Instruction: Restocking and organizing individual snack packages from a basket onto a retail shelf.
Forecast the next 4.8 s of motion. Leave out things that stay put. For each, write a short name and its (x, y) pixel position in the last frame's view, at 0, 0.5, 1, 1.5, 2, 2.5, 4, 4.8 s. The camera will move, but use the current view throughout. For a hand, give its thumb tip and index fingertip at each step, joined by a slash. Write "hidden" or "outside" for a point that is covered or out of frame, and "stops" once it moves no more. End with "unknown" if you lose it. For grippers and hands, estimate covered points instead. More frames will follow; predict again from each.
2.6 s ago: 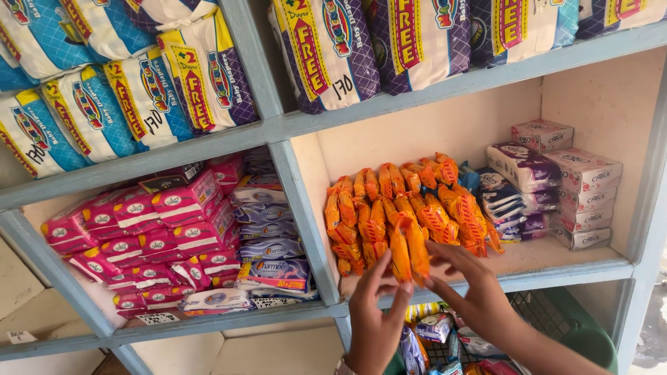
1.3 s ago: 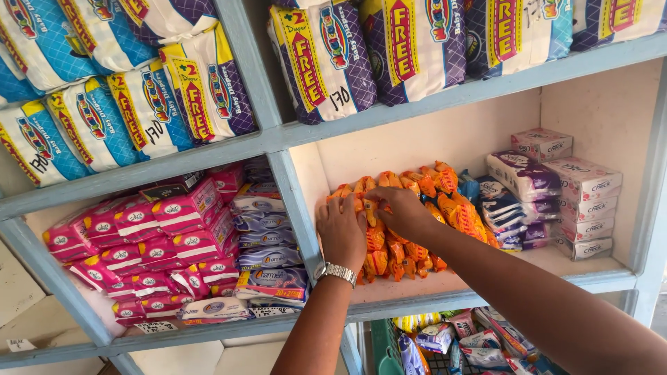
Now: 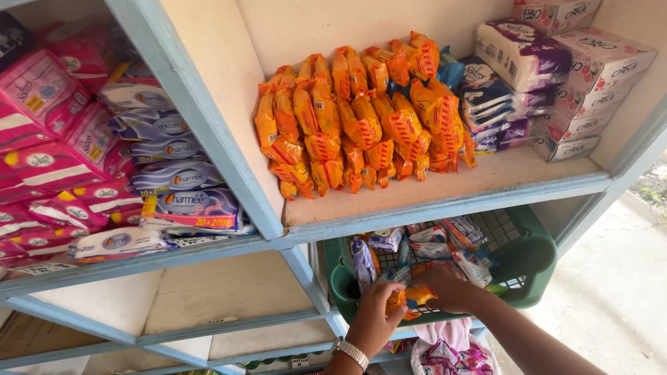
pair of orange packets: hidden hidden hidden hidden hidden hidden (404, 273) (422, 274)
purple packet with yellow label: (363, 262) (363, 262) (363, 262) (365, 258) (369, 256) (407, 274) hidden hidden
left hand: (406, 309)/(400, 288) (376, 264)/(374, 262) (407, 278)/(393, 260) (408, 281)/(393, 261) (408, 284)/(374, 249) (421, 290)/(409, 267) (402, 284)/(378, 263) (391, 274)/(394, 274)
right hand: (429, 307)/(410, 285) (422, 300)/(413, 277) (440, 246)/(448, 226) (425, 265)/(424, 246) (413, 267)/(403, 244) (418, 259)/(403, 251) (426, 285)/(417, 249) (447, 268)/(450, 253)

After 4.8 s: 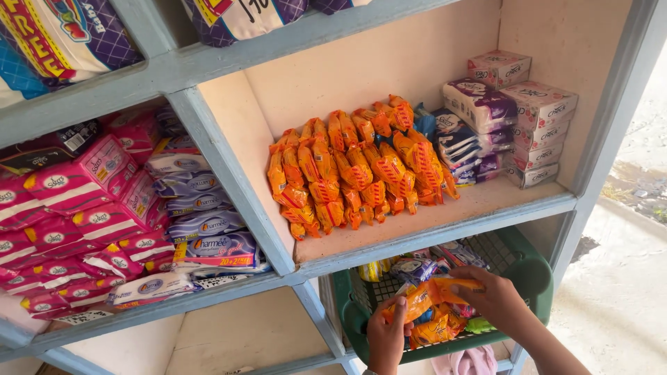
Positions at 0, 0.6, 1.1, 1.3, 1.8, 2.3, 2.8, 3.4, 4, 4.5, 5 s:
pair of orange packets: (429, 296) (420, 295) (427, 286) (425, 285) (419, 269) (386, 202) (344, 147) (344, 148) (347, 144) (348, 144) (348, 152)
left hand: (401, 298)/(404, 299) (416, 311)/(405, 293) (423, 321)/(404, 282) (421, 319)/(402, 277) (424, 306)/(396, 263) (393, 246)/(370, 205) (350, 171)/(337, 145) (343, 170)/(340, 148) (344, 169)/(340, 153) (344, 178)/(337, 144) (387, 249)/(392, 228)
right hand: (451, 287)/(452, 273) (437, 316)/(431, 282) (449, 318)/(445, 283) (450, 321)/(446, 289) (442, 296)/(445, 277) (410, 236)/(406, 192) (361, 155)/(358, 133) (354, 159)/(354, 140) (354, 160)/(356, 140) (361, 159)/(363, 130) (394, 218)/(379, 195)

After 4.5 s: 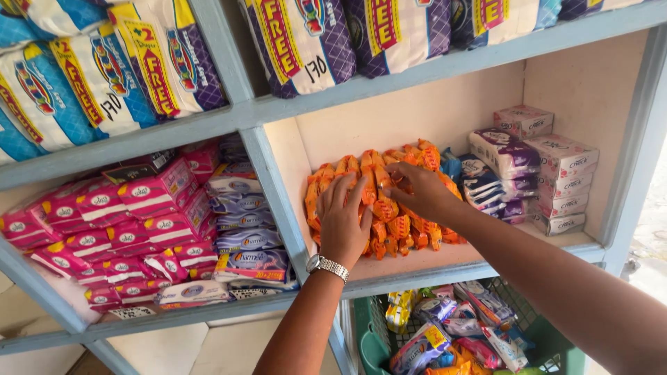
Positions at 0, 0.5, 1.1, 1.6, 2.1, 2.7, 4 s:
pair of orange packets: (375, 182) (364, 190) stops
purple packet with yellow label: (420, 349) (420, 349) (409, 330) (407, 325) stops
left hand: (369, 208)/(364, 178) (403, 274)/(408, 253) (434, 355)/(423, 332) (432, 357)/(417, 327) (432, 357)/(417, 327) (429, 357)/(417, 329) (429, 354)/(418, 333)
right hand: (385, 193)/(388, 170) (410, 246)/(398, 224) (489, 317)/(479, 307) (487, 307)/(472, 292) (464, 310)/(467, 291) (461, 296)/(462, 278) (469, 330)/(464, 304)

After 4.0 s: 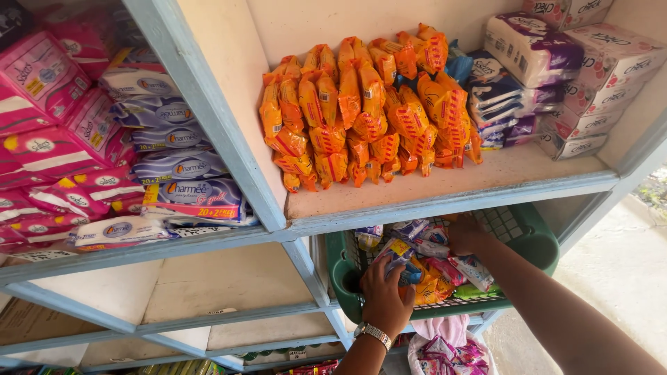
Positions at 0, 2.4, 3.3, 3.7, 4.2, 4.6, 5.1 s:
pair of orange packets: hidden hidden (442, 245) (441, 142) (398, 91) (393, 98) (393, 95)

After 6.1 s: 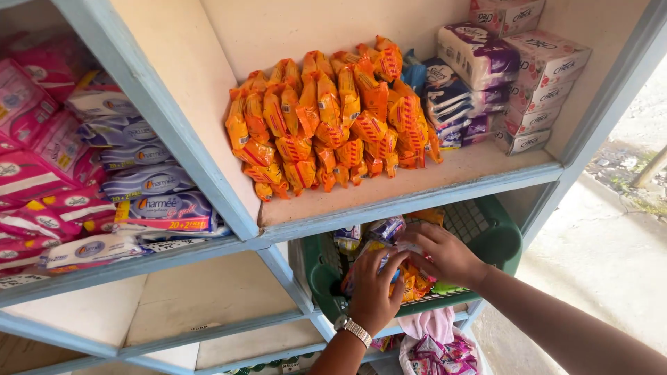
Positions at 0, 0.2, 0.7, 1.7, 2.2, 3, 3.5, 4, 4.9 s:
pair of orange packets: hidden hidden hidden hidden (412, 285) (448, 295) (436, 278) (433, 273) (445, 113)
left hand: (403, 282)/(405, 254) (400, 296)/(393, 270) (372, 286)/(376, 263) (379, 283)/(380, 272) (396, 299)/(404, 270) (422, 316)/(417, 285) (405, 294)/(393, 275) (405, 262)/(418, 261) (469, 144)/(442, 104)
right hand: (412, 257)/(402, 244) (418, 282)/(411, 277) (418, 230)/(412, 215) (411, 248)/(412, 230) (426, 305)/(411, 286) (466, 288)/(460, 279) (475, 278)/(470, 264) (465, 298)/(461, 270) (483, 138)/(476, 99)

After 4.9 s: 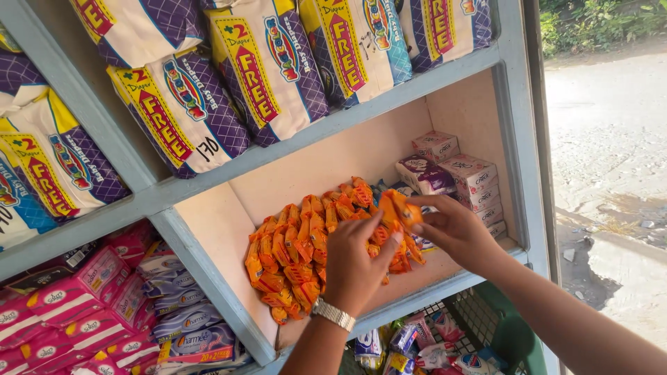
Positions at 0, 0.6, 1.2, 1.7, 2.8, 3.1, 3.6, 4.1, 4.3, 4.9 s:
pair of orange packets: (399, 215) (369, 205) (362, 208) stops
left hand: (401, 237)/(381, 213) (364, 219)/(354, 203) (359, 220)/(352, 206) (376, 245)/(359, 212) outside/(402, 366) outside/(393, 359) outside/(397, 367) outside/(401, 365) outside/(400, 361) (394, 374)/(388, 360)
right hand: (417, 230)/(409, 204) (379, 206)/(374, 198) (372, 210)/(369, 201) (380, 204)/(379, 186) outside/(446, 367) outside/(444, 346) (452, 369)/(445, 351) (451, 371)/(441, 360) (449, 369)/(442, 364) outside/(428, 361)

